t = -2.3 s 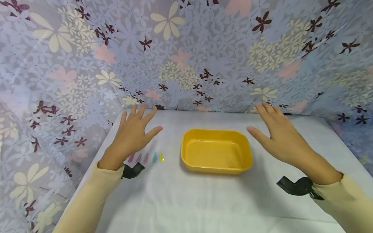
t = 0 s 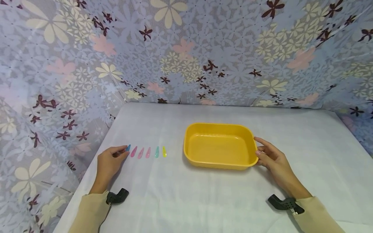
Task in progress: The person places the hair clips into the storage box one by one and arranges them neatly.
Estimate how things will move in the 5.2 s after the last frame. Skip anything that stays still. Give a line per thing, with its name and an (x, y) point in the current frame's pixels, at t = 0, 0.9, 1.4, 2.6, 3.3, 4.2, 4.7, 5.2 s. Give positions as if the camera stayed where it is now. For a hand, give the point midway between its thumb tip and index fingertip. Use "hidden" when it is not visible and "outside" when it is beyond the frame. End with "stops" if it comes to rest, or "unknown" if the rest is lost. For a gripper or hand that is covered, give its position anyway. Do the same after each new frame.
blue hair clip: (128, 149) (128, 149) (124, 150) (167, 128) (223, 135) (234, 143) (240, 148) (239, 148)
left hand: (133, 149) (134, 148) (130, 147) (172, 126) (230, 133) (245, 146) (245, 149) (246, 140)

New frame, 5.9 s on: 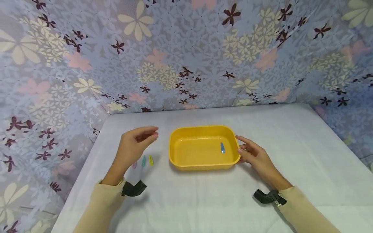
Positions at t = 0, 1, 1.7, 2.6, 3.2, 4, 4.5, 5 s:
dark pink hair clip: (120, 164) (120, 164) (119, 162) (120, 162) (119, 162) (116, 155) (127, 127) (159, 120)
left hand: (162, 132) (123, 157) (126, 158) (128, 160) (127, 161) (123, 152) (133, 126) (165, 120)

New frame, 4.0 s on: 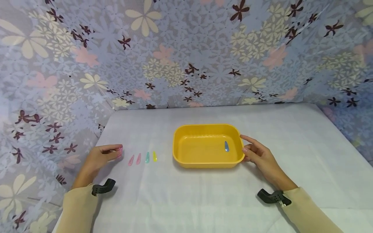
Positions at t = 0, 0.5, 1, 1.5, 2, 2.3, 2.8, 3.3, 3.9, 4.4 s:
dark pink hair clip: (121, 151) (131, 123) (164, 117) (191, 122) (215, 139) (220, 143) (220, 145) stops
left hand: (128, 148) (138, 123) (170, 117) (198, 122) (220, 140) (226, 142) (227, 145) (226, 144) (212, 130) (136, 147)

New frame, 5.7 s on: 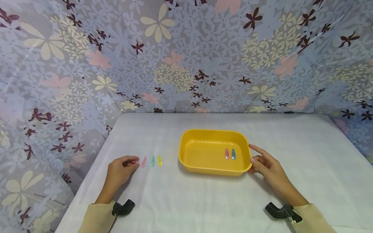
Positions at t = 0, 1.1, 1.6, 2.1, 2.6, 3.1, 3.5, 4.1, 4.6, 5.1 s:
light pink hair clip: (137, 162) (136, 164) (131, 161) (138, 151) (164, 142) (191, 138) (211, 142) (223, 149) (223, 153) (223, 154)
left hand: (144, 161) (142, 165) (138, 159) (145, 150) (170, 142) (197, 139) (217, 143) (229, 151) stops

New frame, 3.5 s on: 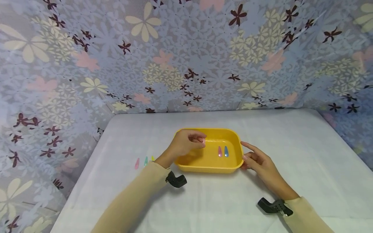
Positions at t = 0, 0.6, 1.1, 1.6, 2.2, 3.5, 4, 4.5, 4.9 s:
light pink hair clip: (203, 140) (215, 147) (215, 151) stops
left hand: (209, 141) (221, 148) (222, 151) (221, 151) (191, 135) (144, 158) (144, 160) stops

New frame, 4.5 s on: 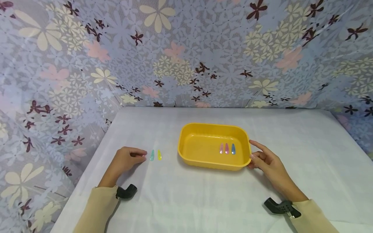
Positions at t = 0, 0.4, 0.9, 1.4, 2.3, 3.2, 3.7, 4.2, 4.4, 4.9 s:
light pink hair clip: (145, 155) (144, 155) (142, 155) (142, 153) (154, 134) (205, 129) (218, 141) (216, 145) stops
left hand: (152, 155) (151, 155) (150, 154) (148, 151) (161, 133) (210, 129) (223, 143) (223, 147) stops

